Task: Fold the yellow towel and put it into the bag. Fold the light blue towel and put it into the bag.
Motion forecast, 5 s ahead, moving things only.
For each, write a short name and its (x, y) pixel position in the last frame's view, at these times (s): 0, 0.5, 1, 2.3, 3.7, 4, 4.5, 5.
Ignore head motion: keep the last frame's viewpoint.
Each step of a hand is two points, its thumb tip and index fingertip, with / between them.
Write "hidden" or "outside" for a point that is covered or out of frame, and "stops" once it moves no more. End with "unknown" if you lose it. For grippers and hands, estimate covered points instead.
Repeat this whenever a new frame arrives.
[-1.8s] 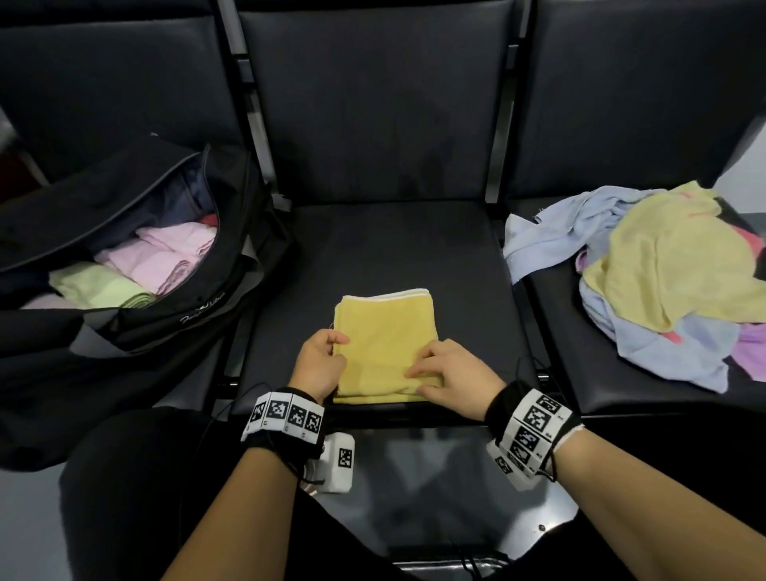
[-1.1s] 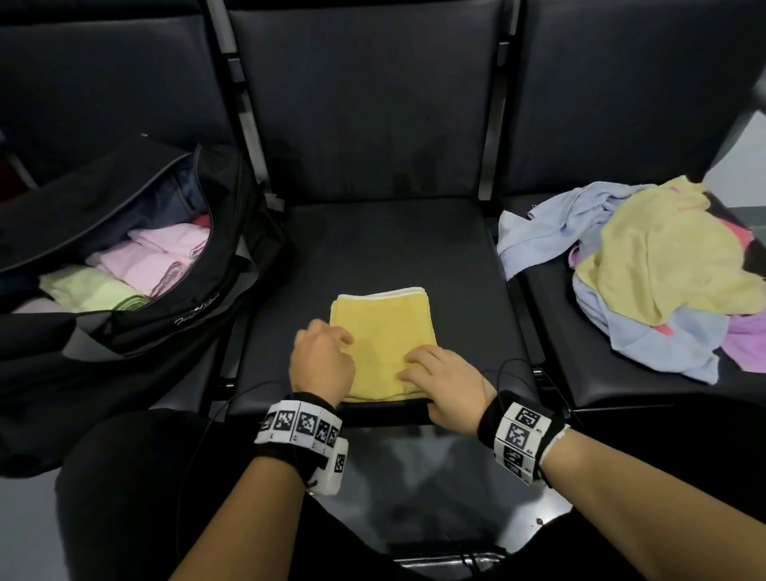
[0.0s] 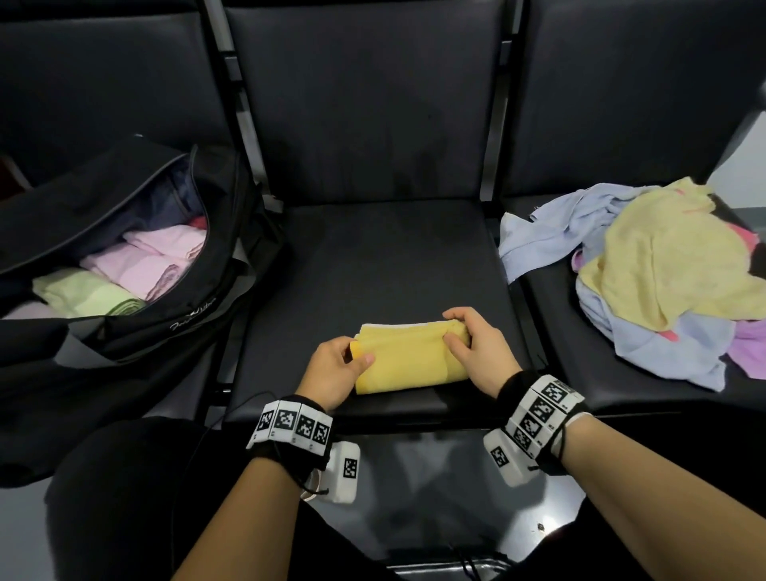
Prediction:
yellow towel: (410, 356) (410, 360) (405, 356) (182, 244) (214, 208) (222, 206) (190, 209) (190, 209)
left hand: (370, 353)/(366, 357) (367, 341)/(359, 340) (363, 354)/(362, 325) (162, 232)/(181, 245) (197, 208)/(189, 214) (208, 212)/(213, 217) (266, 164)/(268, 150) (533, 242)/(538, 229)
right hand: (449, 336)/(445, 318) (441, 339)/(448, 321) (432, 332)/(438, 324) (192, 166)/(213, 170) (180, 119)/(179, 124) (190, 129)/(189, 133) (350, 154)/(342, 143) (609, 239)/(596, 218)

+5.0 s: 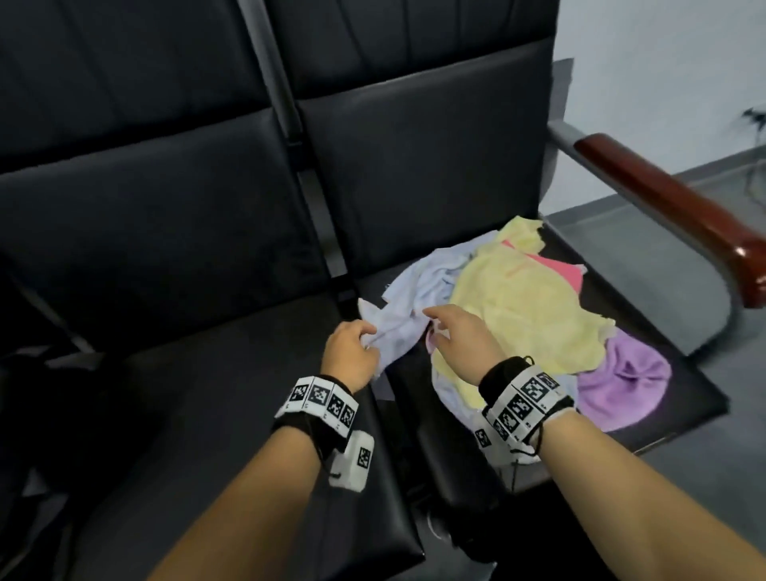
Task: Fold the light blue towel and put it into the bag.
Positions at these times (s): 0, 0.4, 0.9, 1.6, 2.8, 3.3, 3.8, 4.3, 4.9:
light blue towel: (413, 297) (420, 291) (392, 334) (88, 526) outside outside (199, 540) (172, 557) outside
left hand: (371, 352)/(376, 332) (387, 336)/(396, 317) (371, 323)/(356, 335) outside (145, 577)/(178, 555) outside (97, 572)/outside outside (162, 565)/(147, 542)
right hand: (437, 335)/(423, 312) (420, 333)/(397, 309) (391, 297)/(391, 304) (119, 479)/(127, 475) (182, 559)/(175, 579) (195, 576)/outside (302, 509)/(303, 503) (313, 493)/(327, 498) outside

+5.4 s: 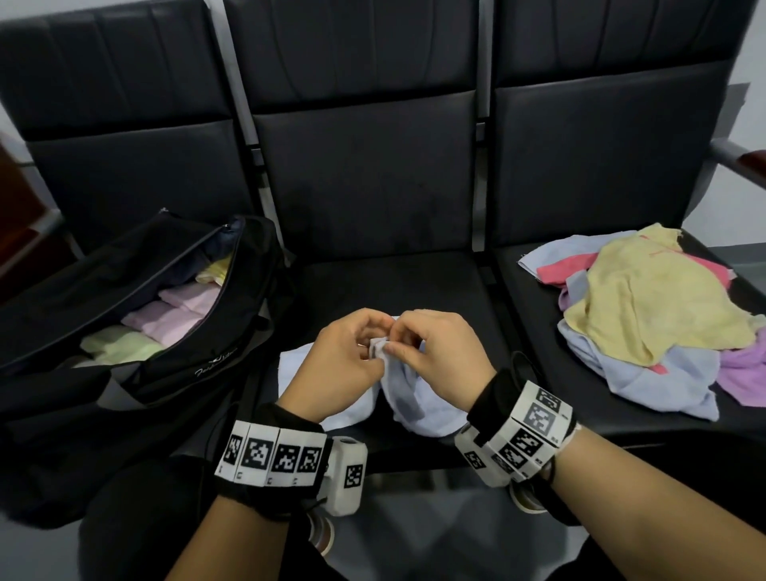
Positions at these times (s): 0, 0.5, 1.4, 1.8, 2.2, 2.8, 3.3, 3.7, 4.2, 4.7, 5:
light blue towel: (395, 389) (389, 361) (350, 341) (354, 331) (364, 316) (365, 248) (398, 386) (402, 376) (402, 374) (427, 380) (417, 380)
left hand: (381, 357)/(399, 331) (338, 324)/(357, 303) (198, 281)/(207, 261) (187, 272)/(197, 254) (189, 257)/(203, 244) (203, 243)/(216, 232) (274, 390)/(283, 388) (289, 345)/(296, 334) (306, 382)/(312, 366) (326, 394)/(341, 393) (335, 376)/(344, 372)
right hand: (386, 345)/(395, 349) (426, 383)/(430, 382) (491, 255)/(489, 256) (495, 246)/(500, 244) (511, 208)/(510, 206) (531, 194)/(535, 192) (512, 336)/(513, 341) (505, 321)/(505, 315) (490, 356)/(496, 352) (512, 345)/(521, 355) (488, 341)/(483, 334)

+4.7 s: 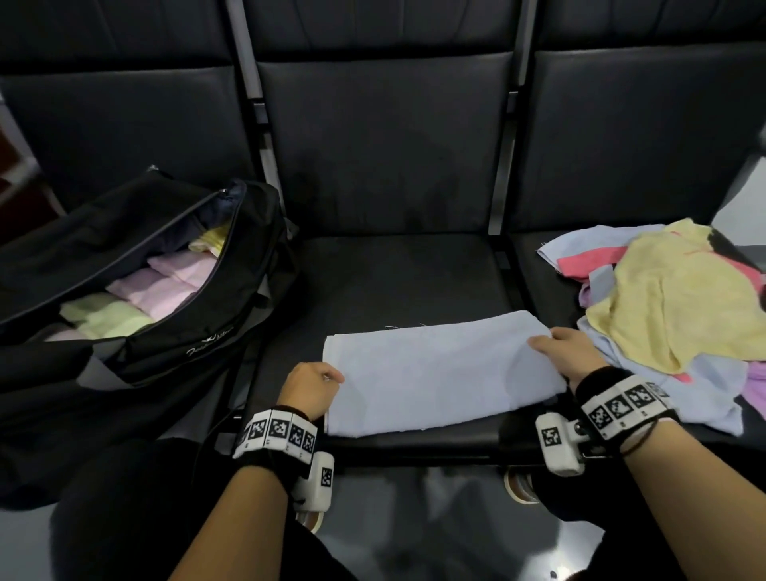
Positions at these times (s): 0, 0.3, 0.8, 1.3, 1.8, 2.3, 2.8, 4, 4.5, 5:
light blue towel: (437, 374) (428, 375) (375, 381) (383, 377) (382, 378) (383, 377) (387, 369) (407, 386) (398, 382) (335, 338)
left hand: (329, 382)/(344, 382) (339, 365)/(349, 360) (342, 368)/(337, 355) (332, 380)/(356, 353) (340, 394)/(351, 345) (349, 384)/(363, 372) (359, 396)/(370, 393) (358, 372)/(353, 373) (347, 380)/(345, 347) (342, 350)/(343, 317)
right hand: (530, 342)/(538, 353) (509, 339)/(503, 330) (374, 367)/(374, 347) (408, 429)/(394, 399) (425, 410)/(412, 412) (437, 438)/(407, 427) (436, 397)/(417, 380) (445, 373)/(457, 368) (430, 362)/(449, 353) (331, 308)/(312, 279)

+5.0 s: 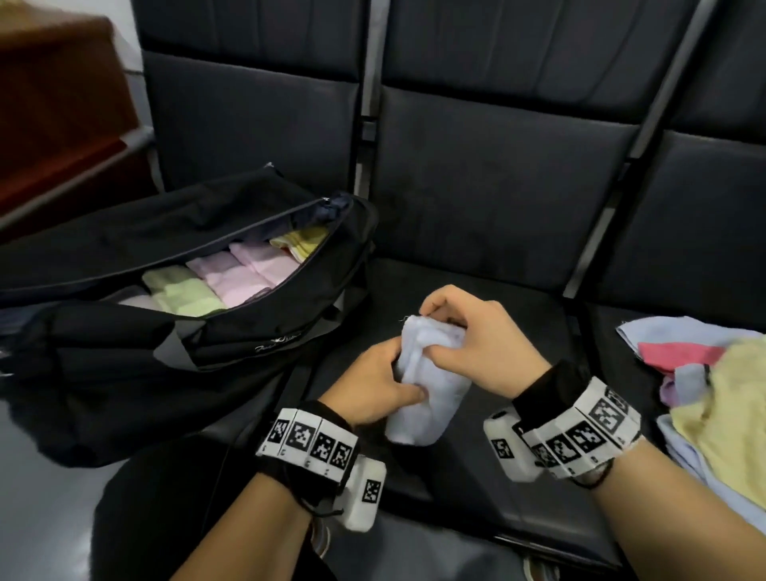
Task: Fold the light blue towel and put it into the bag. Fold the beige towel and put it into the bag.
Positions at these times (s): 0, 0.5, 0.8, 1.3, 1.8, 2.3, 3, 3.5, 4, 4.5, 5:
light blue towel: (426, 381) (282, 288) (270, 277) (280, 270) (269, 260) stops
beige towel: (733, 413) (733, 413) (733, 413) (733, 413) (733, 413) (733, 413) (749, 419) outside (517, 415) (490, 394) (496, 436)
left hand: (426, 393)/(431, 358) (273, 277)/(275, 283) (258, 263)/(268, 276) (265, 256)/(263, 260) (297, 249)/(287, 235) (597, 346)/(614, 343) (714, 454)/(731, 429) (692, 398)/(714, 412) (458, 358)/(474, 364) (450, 367)/(460, 377) (535, 398)/(548, 396)
right hand: (430, 349)/(421, 316) (295, 282)/(301, 258) (268, 261)/(270, 242) (289, 294)/(279, 264) (338, 287)/(327, 255) (673, 387)/(661, 362) (755, 448)/(745, 443) (741, 414)/(732, 406) (594, 441)/(601, 451) (618, 363)/(607, 378) (547, 408)/(551, 430)

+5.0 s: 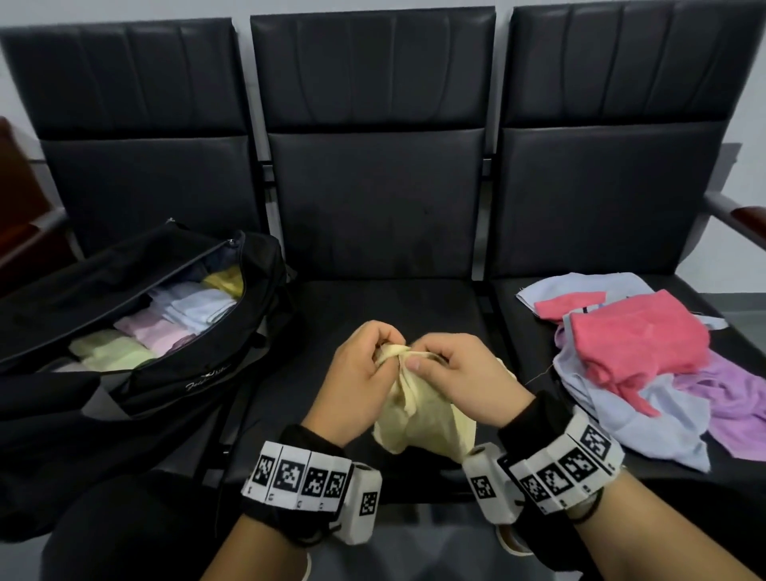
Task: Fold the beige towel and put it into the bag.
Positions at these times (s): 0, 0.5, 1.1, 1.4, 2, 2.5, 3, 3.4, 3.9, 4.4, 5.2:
beige towel: (421, 410) (437, 378) (423, 353) (389, 399) (400, 395) (410, 377) (444, 384) (466, 387) (482, 372) (416, 390) (423, 366)
left hand: (398, 357)/(403, 351) (369, 363)/(363, 368) (319, 349)/(307, 352) (389, 378)/(384, 353) (367, 369)/(357, 366) (317, 338)/(317, 337) (378, 368)/(380, 341) (441, 385)/(435, 384) (393, 397)/(388, 376) (388, 347)/(390, 348) (321, 372)/(321, 380)
right hand: (405, 361)/(408, 376) (451, 302)/(443, 314) (517, 265)/(508, 273) (395, 375)/(401, 386) (423, 360)/(429, 371) (518, 285)/(510, 291) (497, 312)/(502, 327) (502, 320)/(500, 332) (587, 266)/(580, 275) (432, 349)/(434, 357) (493, 283)/(489, 294)

